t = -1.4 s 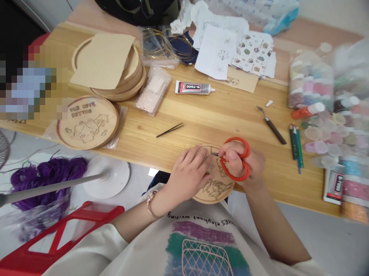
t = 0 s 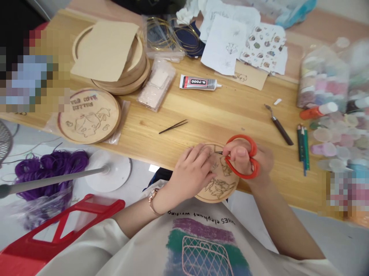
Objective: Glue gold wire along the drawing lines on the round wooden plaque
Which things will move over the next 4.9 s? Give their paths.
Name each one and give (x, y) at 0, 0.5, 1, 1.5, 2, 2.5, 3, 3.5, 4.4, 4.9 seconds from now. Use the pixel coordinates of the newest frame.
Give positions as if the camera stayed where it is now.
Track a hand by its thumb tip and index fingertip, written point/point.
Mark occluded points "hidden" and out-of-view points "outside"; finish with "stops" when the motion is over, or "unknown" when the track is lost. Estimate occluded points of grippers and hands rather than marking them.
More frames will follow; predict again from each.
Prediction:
red-handled scissors: (238, 156) (238, 161) (247, 144) (254, 131) stops
black tweezers: (174, 126) (174, 126) (174, 126) (174, 126) (174, 126) (175, 126) (176, 125) (215, 118) (237, 165) (230, 164)
round wooden plaque with line drawing: (216, 174) (214, 173) (216, 172) (214, 173) (214, 172) (210, 168) stops
left hand: (217, 174)/(215, 156) (216, 173)/(214, 157) (215, 172)/(214, 156) (214, 172)/(214, 154) (211, 168)/(213, 152) (175, 127)/(174, 120) (170, 127)/(174, 125) (210, 123)/(214, 124) (220, 138)/(217, 138) (217, 140)/(213, 141)
right hand: (234, 149)/(232, 162) (236, 156)/(228, 168) unknown

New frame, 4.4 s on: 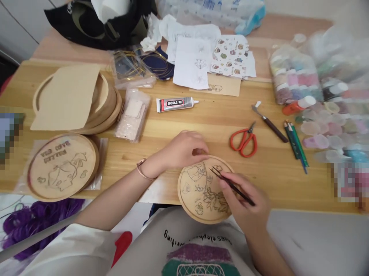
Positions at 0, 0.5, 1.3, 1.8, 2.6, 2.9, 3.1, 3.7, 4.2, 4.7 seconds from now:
black tweezers: (232, 186) (226, 184) (234, 177) (218, 167) stops
right hand: (223, 181)/(220, 175) (219, 180)/(213, 176) (231, 178)/(225, 171) (220, 169)/(215, 167) stops

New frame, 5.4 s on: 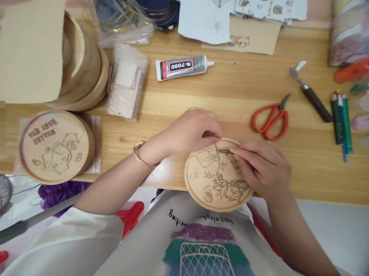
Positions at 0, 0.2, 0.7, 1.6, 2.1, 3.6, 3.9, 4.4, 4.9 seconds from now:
black tweezers: (230, 151) (233, 153) (231, 155) (274, 170) (233, 170) (218, 169) (219, 170) (219, 169) (228, 167)
round wooden plaque with line drawing: (220, 175) (220, 175) (219, 174) (226, 170) (222, 162) stops
left hand: (218, 137)/(219, 143) (218, 136)/(219, 144) (218, 136)/(219, 144) (198, 145)/(200, 146) (192, 172)/(199, 161) (194, 174)/(201, 165) stops
right hand: (237, 154)/(230, 152) (240, 155)/(234, 154) (239, 157)/(233, 155) (268, 171)/(266, 164) (236, 174)/(233, 169) (222, 175)/(219, 170) (224, 175)/(222, 171) (222, 175)/(221, 171) (232, 174)/(227, 166)

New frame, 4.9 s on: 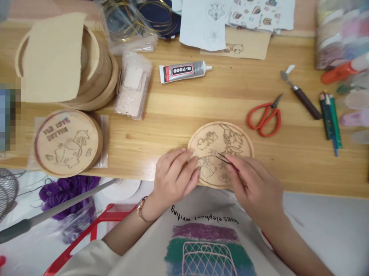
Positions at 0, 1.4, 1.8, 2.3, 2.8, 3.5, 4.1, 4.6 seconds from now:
black tweezers: (226, 160) (209, 158) stops
right hand: (230, 166)/(225, 159) (214, 160)/(212, 162) stops

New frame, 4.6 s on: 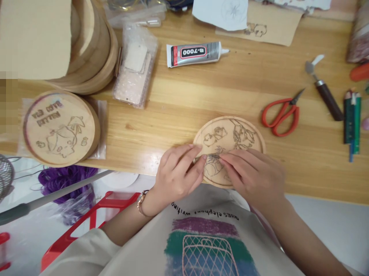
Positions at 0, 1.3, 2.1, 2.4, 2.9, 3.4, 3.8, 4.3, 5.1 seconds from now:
black tweezers: (217, 156) (220, 157) (246, 164) (211, 179) (206, 171) (222, 163) (281, 157) (275, 160) (240, 111)
round wooden plaque with line drawing: (229, 152) (229, 152) (230, 155) (231, 156) (232, 157) (231, 161) (229, 167) (218, 160) (194, 150)
left hand: (202, 165)/(207, 160) (199, 165)/(204, 161) (204, 171)/(206, 159) (193, 168)/(201, 161) (191, 162)/(199, 154) (191, 163)/(204, 152) (195, 179)/(205, 164) (198, 178)/(196, 156) (178, 173)/(166, 141)
right hand: (223, 158)/(221, 159) (226, 158)/(224, 158) (240, 166)/(242, 154) (205, 179)/(207, 160) (206, 172)/(203, 157) (223, 165)/(219, 147) (286, 163)/(275, 145) (279, 165)/(268, 151) (239, 115)/(234, 117)

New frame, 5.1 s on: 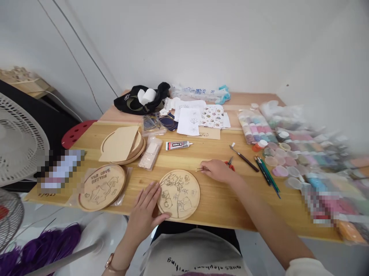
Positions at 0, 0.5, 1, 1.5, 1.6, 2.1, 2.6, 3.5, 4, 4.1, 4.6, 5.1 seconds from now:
black tweezers: (204, 169) (208, 167) (217, 183) (218, 191) (214, 194) (217, 190) (219, 193) (213, 207) (200, 222) (200, 222) (205, 221) (206, 226)
round wooden plaque with line drawing: (179, 195) (179, 193) (188, 184) (188, 184) (188, 184) (188, 185) (188, 186) stops
left hand: (169, 214)/(163, 188) (170, 212)/(164, 186) (179, 198)/(174, 178) (169, 184)/(167, 189) (170, 186)/(168, 191) (172, 191)/(173, 181) (168, 185)/(173, 174) (190, 226)/(198, 216) (188, 217)/(194, 210) (189, 216)/(194, 212) (191, 221)/(194, 221) (194, 222)/(198, 223)
right hand: (203, 172)/(202, 173) (211, 167)/(208, 170) (221, 182)/(216, 184) (220, 193)/(211, 189) (216, 196)/(207, 190) (219, 192)/(213, 182) (220, 192)/(214, 189) (214, 207)/(206, 205) (206, 221)/(198, 220) (205, 221)/(198, 220) (208, 220)/(200, 220) (203, 223)/(197, 224)

